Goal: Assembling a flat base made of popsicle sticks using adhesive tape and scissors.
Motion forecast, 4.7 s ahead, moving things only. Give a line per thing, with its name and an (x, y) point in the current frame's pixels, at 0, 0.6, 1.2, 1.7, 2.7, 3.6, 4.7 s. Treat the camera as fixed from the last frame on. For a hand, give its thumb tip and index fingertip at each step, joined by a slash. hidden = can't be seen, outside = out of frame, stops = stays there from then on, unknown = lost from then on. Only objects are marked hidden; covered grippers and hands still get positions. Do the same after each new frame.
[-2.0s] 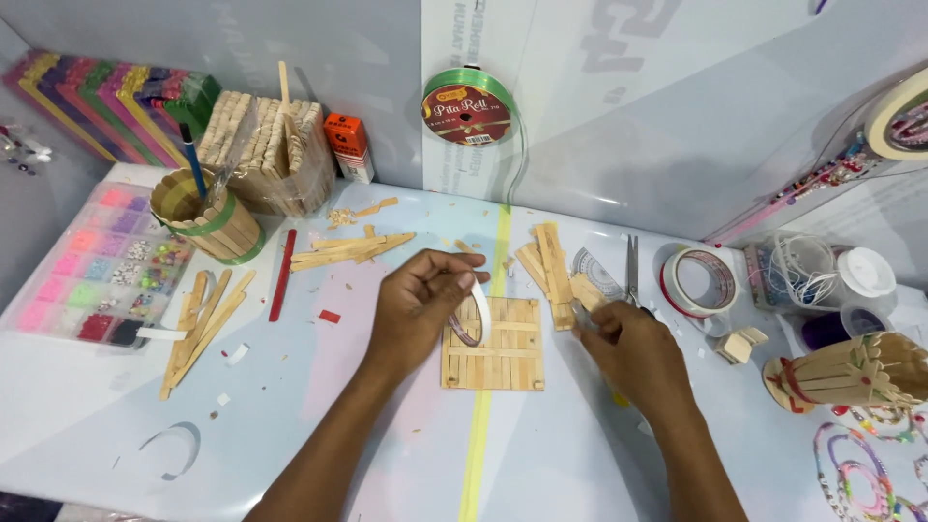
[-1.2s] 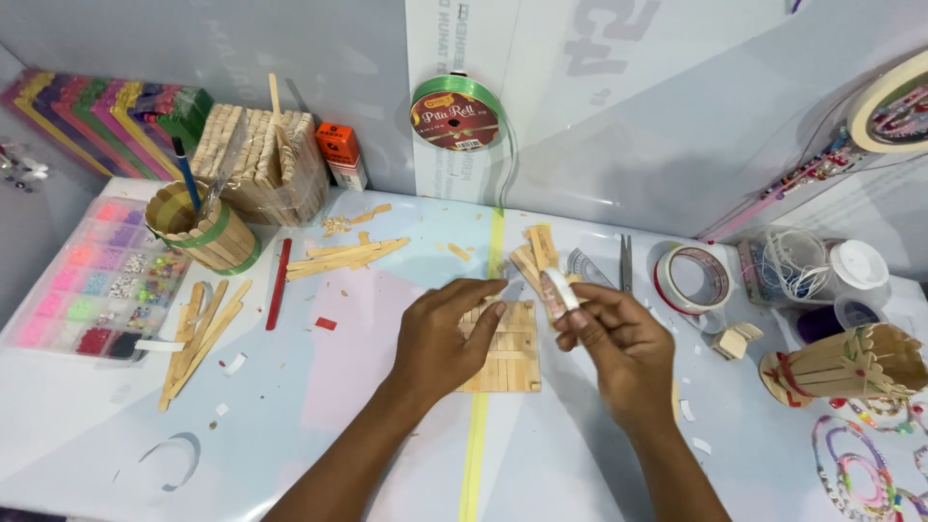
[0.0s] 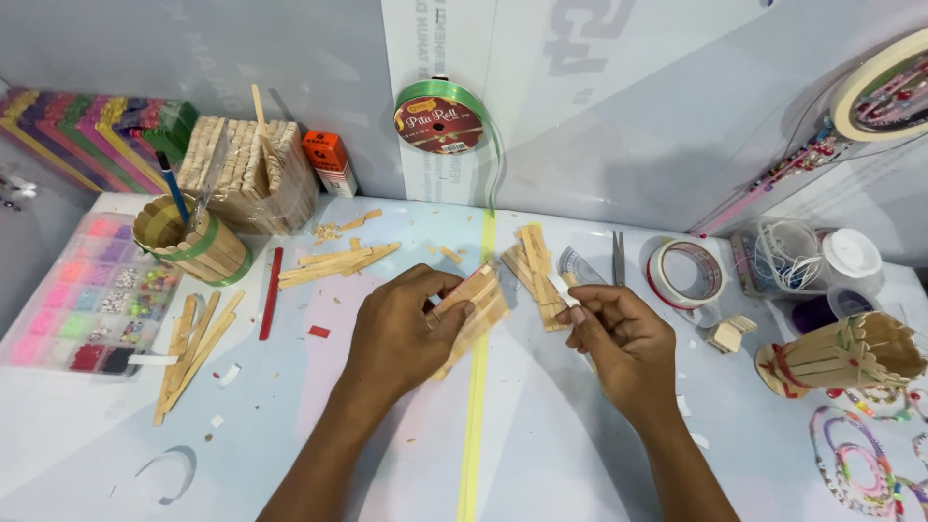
thin white tape roll: (568, 302) (563, 320) (568, 335) (556, 335) (555, 336) (557, 342) (555, 343)
square popsicle stick base: (471, 313) (501, 308) (521, 303) (520, 300) stops
left hand: (465, 309)/(466, 290) (486, 314)/(513, 285) (497, 328)/(535, 302) (499, 327)/(538, 304) stops
right hand: (576, 315)/(570, 296) (561, 325)/(564, 305) (552, 330)/(554, 318) stops

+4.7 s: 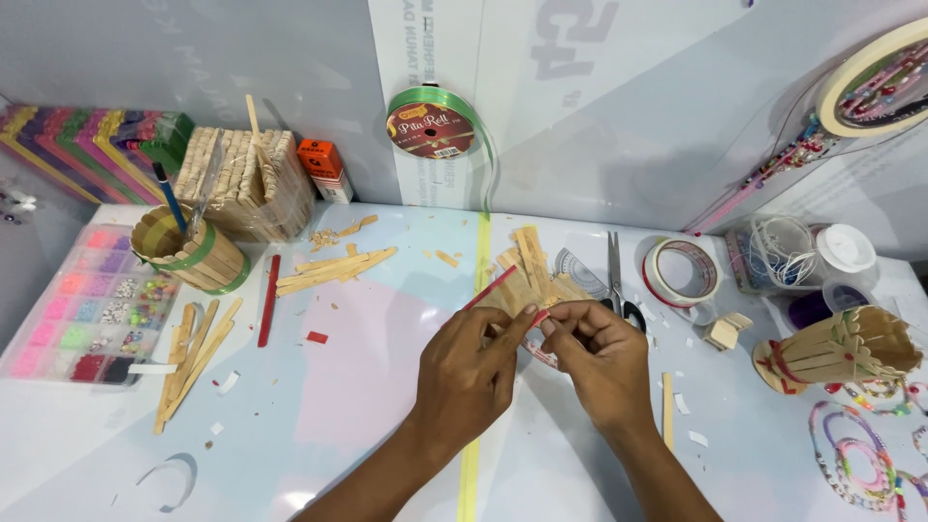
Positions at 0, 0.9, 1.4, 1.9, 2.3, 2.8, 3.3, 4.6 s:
thin white tape roll: (550, 344) (556, 353) (555, 360) (556, 366) (557, 362) (535, 348) (495, 326) (451, 312)
square popsicle stick base: (508, 300) (500, 308) (500, 314) (504, 320) (505, 317) (498, 302) (489, 310) (502, 367)
left hand: (493, 332)/(534, 308) (486, 316)/(476, 275) (473, 298)/(462, 271) (532, 375)/(528, 314) (518, 359)/(530, 329) (499, 342)/(505, 318) (472, 331)/(474, 314) (437, 320)/(438, 307)
right hand: (546, 324)/(544, 320) (530, 344)/(529, 339) (528, 355)/(525, 344) (527, 362)/(527, 348) (530, 358)/(525, 351) (512, 349)/(510, 331) (513, 336)/(483, 314) (444, 323)/(427, 289)

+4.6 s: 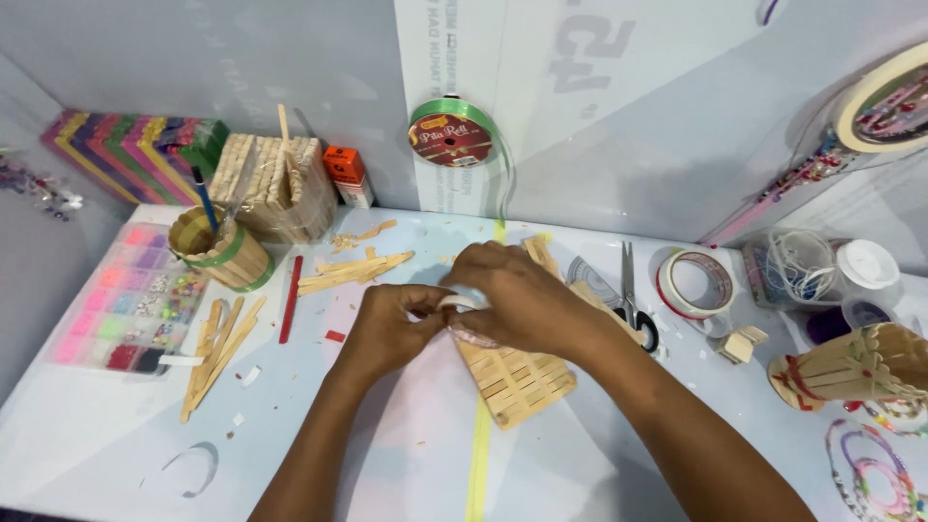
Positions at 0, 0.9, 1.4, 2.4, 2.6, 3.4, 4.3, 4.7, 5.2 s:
square popsicle stick base: (515, 370) (498, 354) stops
black-handled scissors: (629, 303) (629, 301) (628, 300) (636, 293) (630, 292) (524, 402) (491, 374) (487, 370) (483, 368)
right hand: (460, 324)/(445, 290) (635, 325)/(641, 309) (631, 317)/(645, 309) (658, 317)/(657, 307) (646, 329)/(646, 303) (538, 440)/(539, 394) (499, 402)/(506, 365) (493, 401)/(498, 366) (488, 399)/(495, 366)

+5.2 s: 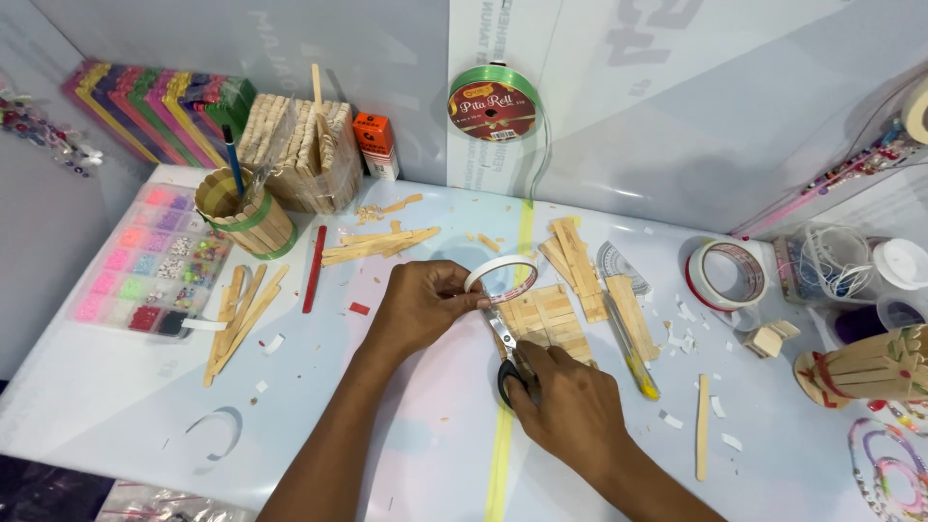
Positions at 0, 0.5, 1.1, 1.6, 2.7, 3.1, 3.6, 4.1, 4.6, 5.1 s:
thin white tape roll: (502, 278) (501, 277) (483, 239) (479, 237) (513, 265) (470, 229) (458, 220) (460, 220) (459, 221) (500, 252)
black-handled scissors: (512, 349) (512, 348) (518, 340) (515, 336) (537, 427) stops
left hand: (492, 301)/(483, 297) (490, 300)/(481, 295) (472, 270)/(462, 264) (468, 267)/(449, 276) (491, 288)/(487, 271) (456, 253)/(443, 229) (443, 246)/(429, 221) (445, 245)/(431, 222) (445, 246)/(430, 221) (482, 277)/(470, 250)
right hand: (514, 381)/(522, 349) (518, 380)/(521, 347) (523, 373)/(526, 343) (522, 357)/(513, 348) (575, 405)/(564, 360) (574, 305)/(563, 275) (513, 320)/(495, 303) (513, 320)/(496, 302) (507, 321)/(495, 298) (549, 297)/(544, 250)

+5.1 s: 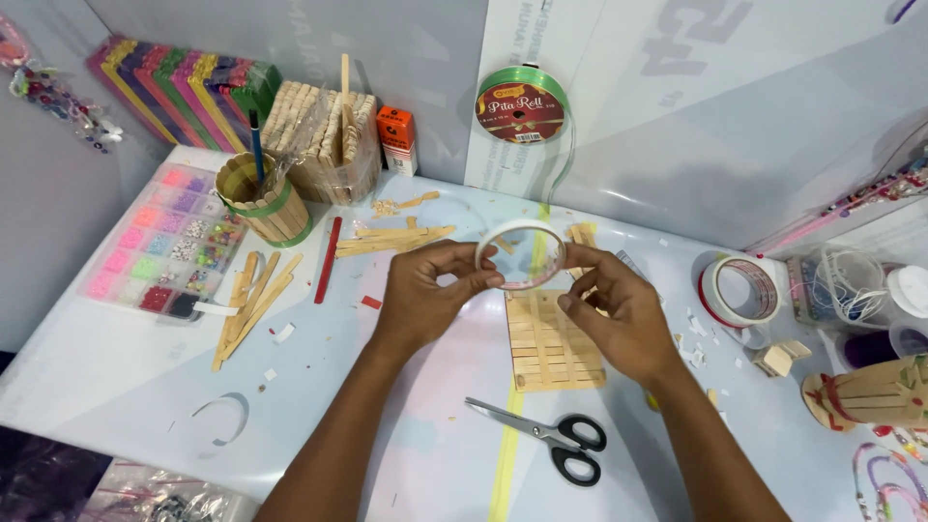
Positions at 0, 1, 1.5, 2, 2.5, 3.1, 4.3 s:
thin white tape roll: (521, 255) (528, 267) (554, 277) (539, 305) (553, 302) (566, 286) (584, 299)
left hand: (502, 279)/(491, 251) (511, 287)/(506, 260) (526, 291)/(528, 272) (539, 314)/(552, 288) (528, 305)/(534, 284) (522, 291)/(525, 274) (531, 294)/(539, 294)
right hand: (566, 302)/(564, 255) (553, 294)/(556, 228) (584, 264)/(569, 246) (564, 307)/(555, 305) (584, 313)/(569, 316) (569, 310)/(561, 304) (571, 296)/(555, 288)

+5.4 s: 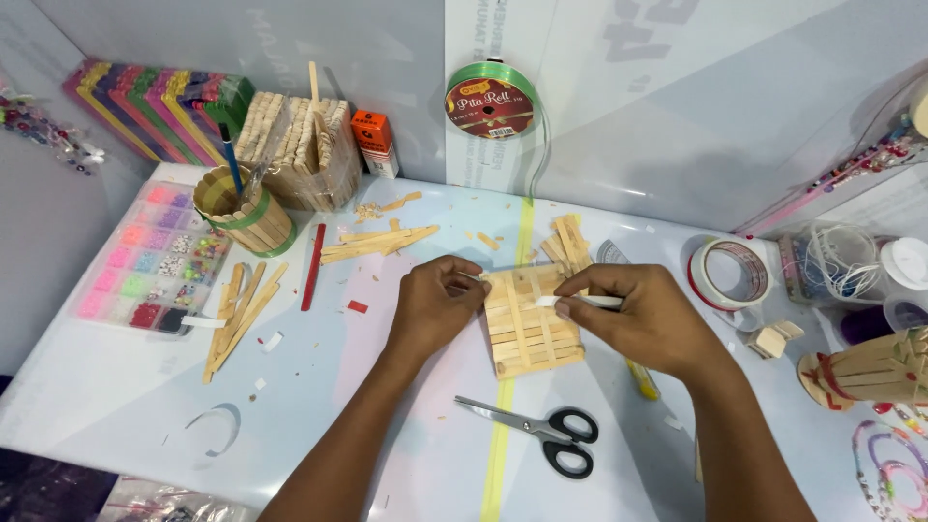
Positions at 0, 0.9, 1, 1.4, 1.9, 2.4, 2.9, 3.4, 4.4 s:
thin white tape roll: (583, 302) (547, 349) (545, 351) (549, 352) (559, 349) (557, 343) (558, 347) (589, 352) (576, 326)
square popsicle stick base: (531, 319) (498, 290) (491, 290) (486, 284) (507, 294) (509, 280) (515, 288) (526, 291) (522, 293)
left hand: (482, 290)/(478, 276) (465, 275)/(455, 236) (458, 275)/(450, 231) (476, 255)/(471, 199) (499, 247)/(505, 209) (511, 252)/(519, 241) (512, 264)/(522, 257) (550, 266)/(549, 270) (496, 309)/(501, 301)
right hand: (567, 302)/(551, 291) (520, 338)/(515, 334) (516, 342)/(508, 337) (516, 338)/(514, 329) (527, 333)/(525, 326) (522, 310)/(523, 311) (531, 314)/(529, 316) (559, 326)/(561, 325) (553, 296)/(549, 297)

